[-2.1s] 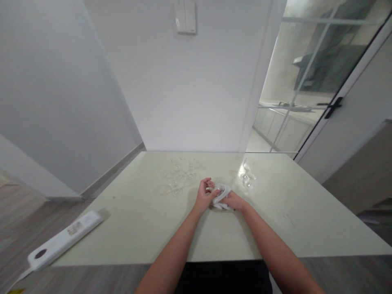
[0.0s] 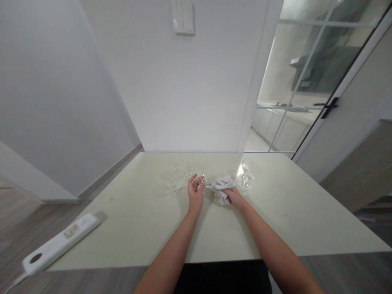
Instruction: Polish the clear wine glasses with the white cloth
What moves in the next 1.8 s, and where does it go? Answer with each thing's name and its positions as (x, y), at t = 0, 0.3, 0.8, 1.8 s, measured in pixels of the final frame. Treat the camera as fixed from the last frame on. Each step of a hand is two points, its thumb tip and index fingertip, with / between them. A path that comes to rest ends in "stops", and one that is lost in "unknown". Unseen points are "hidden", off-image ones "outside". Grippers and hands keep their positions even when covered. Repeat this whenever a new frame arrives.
left hand: (203, 182)/(196, 176) (204, 183)/(194, 175) (206, 184)/(196, 175) (210, 187)/(201, 176)

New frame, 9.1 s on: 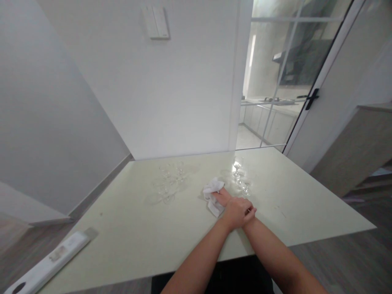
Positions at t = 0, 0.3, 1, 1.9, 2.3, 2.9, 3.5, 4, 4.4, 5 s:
clear wine glass: (164, 189) (164, 189) (164, 189) (162, 187) (175, 187) (208, 196) (208, 192) stops
left hand: (255, 211)/(252, 212) (256, 210)/(252, 212) (258, 214)/(255, 214) (172, 184)/(150, 189) (185, 185)/(170, 179) (210, 201)/(210, 189) (204, 191)/(199, 195) (207, 194)/(205, 194) (204, 189)/(201, 192) (208, 195)/(207, 190)

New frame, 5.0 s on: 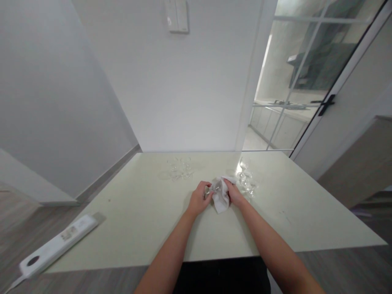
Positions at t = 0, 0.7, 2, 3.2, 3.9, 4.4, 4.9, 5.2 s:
left hand: (212, 193)/(211, 187) (213, 194)/(211, 188) (204, 183)/(203, 187) (210, 191)/(208, 189) (201, 182)/(194, 187) (208, 186)/(200, 190) stops
right hand: (223, 180)/(220, 181) (221, 182)/(219, 183) (218, 192)/(217, 187) (219, 186)/(218, 185) (229, 177)/(221, 180) (228, 180)/(217, 186) stops

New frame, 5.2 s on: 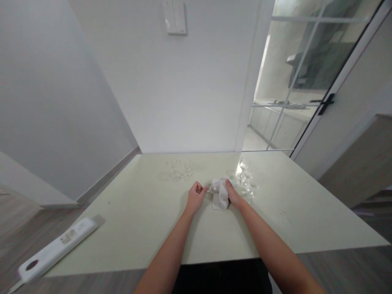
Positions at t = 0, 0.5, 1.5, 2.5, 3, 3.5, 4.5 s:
right hand: (226, 179)/(216, 187) (218, 187)/(215, 187) (216, 197)/(213, 191) (216, 192)/(215, 188) (217, 194)/(216, 189) (217, 191)/(216, 188) (217, 190)/(216, 187)

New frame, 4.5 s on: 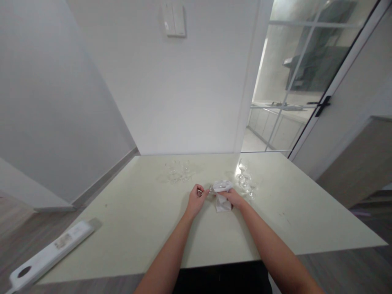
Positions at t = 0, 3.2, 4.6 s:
white cloth: (223, 196) (220, 188) (221, 193)
left hand: (209, 190)/(203, 192) (206, 189)/(199, 180) (210, 189)/(203, 181)

